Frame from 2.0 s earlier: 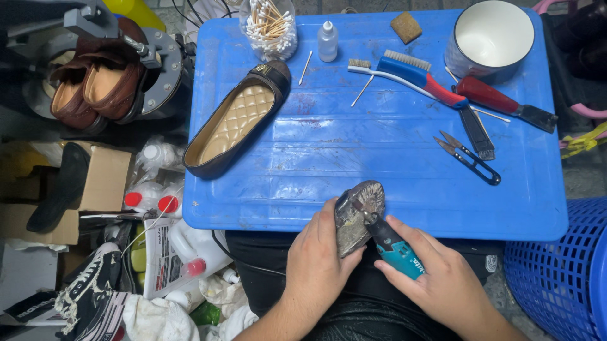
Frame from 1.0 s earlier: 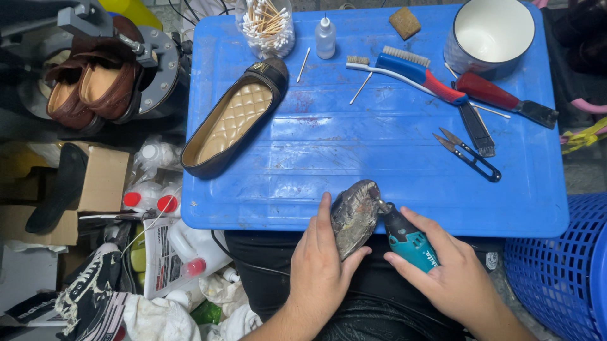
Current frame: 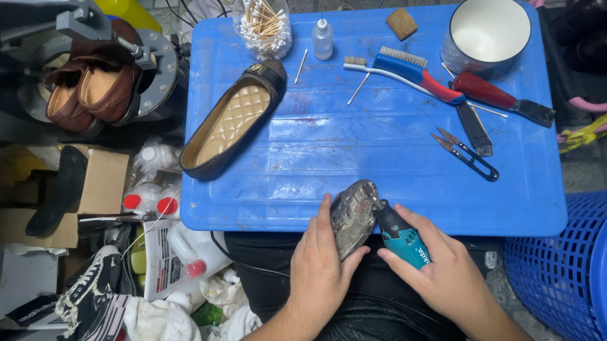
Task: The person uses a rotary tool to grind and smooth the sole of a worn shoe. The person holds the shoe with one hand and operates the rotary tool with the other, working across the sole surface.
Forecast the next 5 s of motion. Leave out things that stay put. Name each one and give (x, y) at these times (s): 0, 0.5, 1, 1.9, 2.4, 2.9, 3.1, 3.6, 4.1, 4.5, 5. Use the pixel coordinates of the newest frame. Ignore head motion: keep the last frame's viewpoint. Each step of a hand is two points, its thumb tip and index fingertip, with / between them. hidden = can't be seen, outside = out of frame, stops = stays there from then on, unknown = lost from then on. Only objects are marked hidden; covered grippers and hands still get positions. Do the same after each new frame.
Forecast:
brown flat shoe with worn sole: (349, 237) (349, 237) (349, 238) (345, 243) (339, 250) (333, 252) (333, 252) (333, 253) (334, 252) (314, 208) (320, 205)
teal and black rotary tool: (404, 242) (402, 245) (402, 245) (414, 252) (426, 250) (399, 242) (395, 238) (394, 242) (404, 243) (416, 237) (397, 229)
left hand: (368, 252)/(322, 196) (368, 252)/(323, 197) (368, 253)/(324, 196) (351, 229)/(317, 195) (339, 228)/(323, 192) (338, 223)/(320, 178) (346, 225)/(321, 180) (348, 230)/(323, 181) (348, 242)/(303, 189) (311, 233)/(306, 167) (325, 227)/(317, 160)
right hand: (386, 257)/(402, 208) (383, 261)/(396, 209) (382, 261)/(397, 209) (393, 266)/(405, 214) (410, 269)/(420, 218) (384, 261)/(381, 208) (382, 258)/(374, 201) (381, 261)/(375, 206) (388, 261)/(382, 203) (399, 255)/(402, 199) (381, 247)/(384, 194)

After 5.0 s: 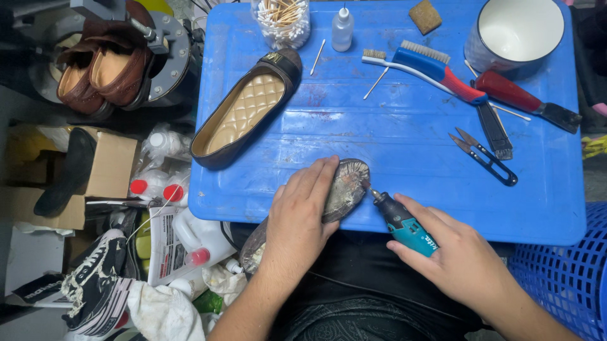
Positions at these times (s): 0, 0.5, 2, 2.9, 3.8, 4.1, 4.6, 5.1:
teal and black rotary tool: (410, 231) (403, 233) (399, 233) (393, 233) (399, 238) (396, 241) (394, 243) (388, 243)
left hand: (335, 224)/(333, 156) (346, 235)/(337, 156) stops
right hand: (392, 248)/(397, 194) (385, 250)/(387, 192) (381, 248)/(389, 191) (375, 250)/(384, 193) (380, 254)/(389, 196) (378, 257)/(385, 199) (376, 260)/(384, 202) (372, 261)/(376, 202)

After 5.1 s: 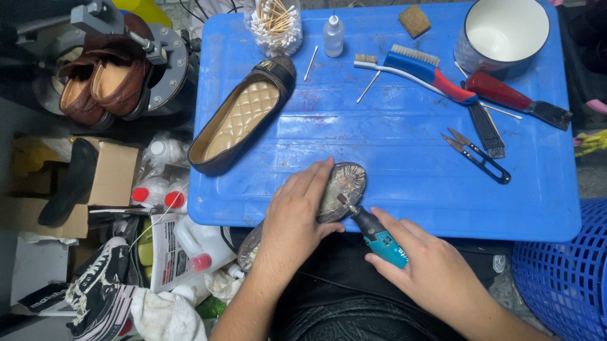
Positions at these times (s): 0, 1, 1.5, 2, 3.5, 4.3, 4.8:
brown flat shoe with worn sole: (328, 205) (328, 206) (327, 206) (308, 202) (331, 194) stops
teal and black rotary tool: (382, 243) (385, 242) (381, 247) (418, 236) (386, 224) (379, 222) (375, 229)
left hand: (341, 235)/(329, 158) (341, 236)/(327, 160) (342, 236)/(328, 160) (322, 226)/(294, 167) (344, 216)/(316, 163) stops
right hand: (367, 262)/(370, 203) (368, 260)/(376, 202) (369, 266)/(371, 207) (396, 252)/(408, 196) (368, 237)/(377, 183) (363, 241)/(374, 184) (362, 247)/(366, 187)

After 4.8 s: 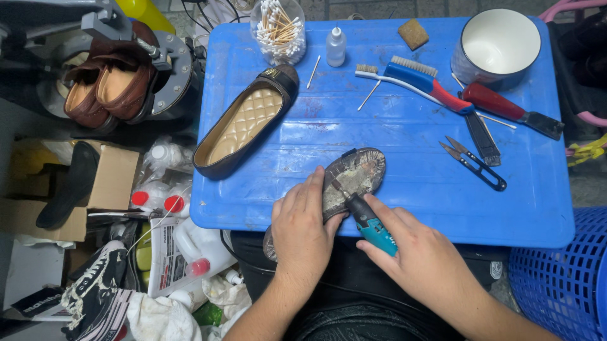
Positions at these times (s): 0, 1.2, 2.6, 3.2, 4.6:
brown flat shoe with worn sole: (331, 197) (331, 197) (330, 196) (330, 195) (345, 171)
teal and black rotary tool: (375, 231) (374, 239) (395, 241) (394, 240) (409, 229)
left hand: (345, 217)/(316, 168) (343, 217)/(317, 167) (345, 217)/(315, 166) (344, 217)/(315, 166) (327, 199)/(311, 161)
right hand: (361, 249)/(366, 190) (359, 256)/(361, 197) (378, 256)/(389, 202) (375, 254)/(387, 197) (390, 244)/(400, 190)

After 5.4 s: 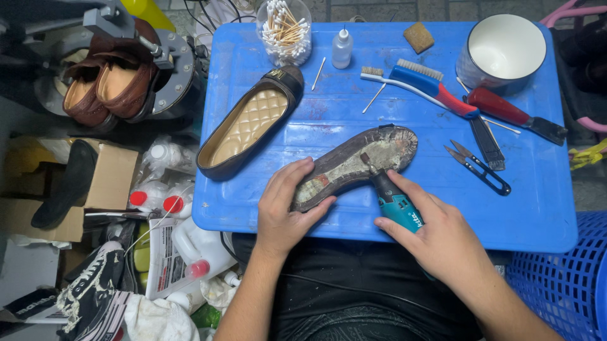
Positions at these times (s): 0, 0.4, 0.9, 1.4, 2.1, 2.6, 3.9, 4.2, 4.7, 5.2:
teal and black rotary tool: (398, 209) (390, 212) (381, 218) (378, 221) (370, 223) (368, 221) (382, 223) (379, 226) (385, 219) (372, 224)
right hand: (379, 224)/(393, 171) (372, 226)/(384, 172) (363, 232)/(373, 177) (362, 236)/(368, 177) (353, 236)/(363, 179) (348, 233)/(362, 178) (361, 235)/(375, 181) (358, 237)/(370, 183) (362, 230)/(379, 177) (354, 237)/(364, 180)

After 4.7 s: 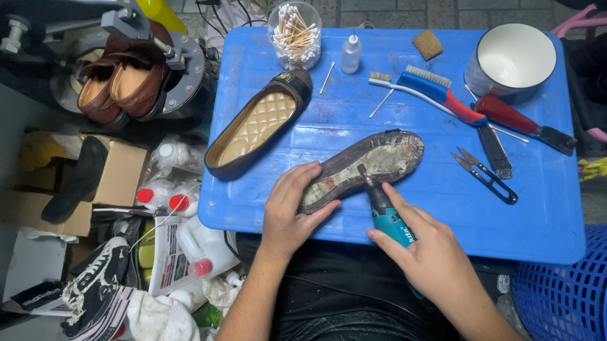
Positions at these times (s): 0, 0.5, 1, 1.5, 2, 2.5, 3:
teal and black rotary tool: (391, 224) (378, 228) (368, 235) (398, 229) (392, 224) (390, 224) (386, 225)
right hand: (368, 234)/(385, 181) (359, 241)/(371, 184) (354, 253)/(362, 200) (375, 238)/(390, 185) (370, 233)/(386, 180) (369, 235)/(385, 182) (366, 237)/(379, 180)

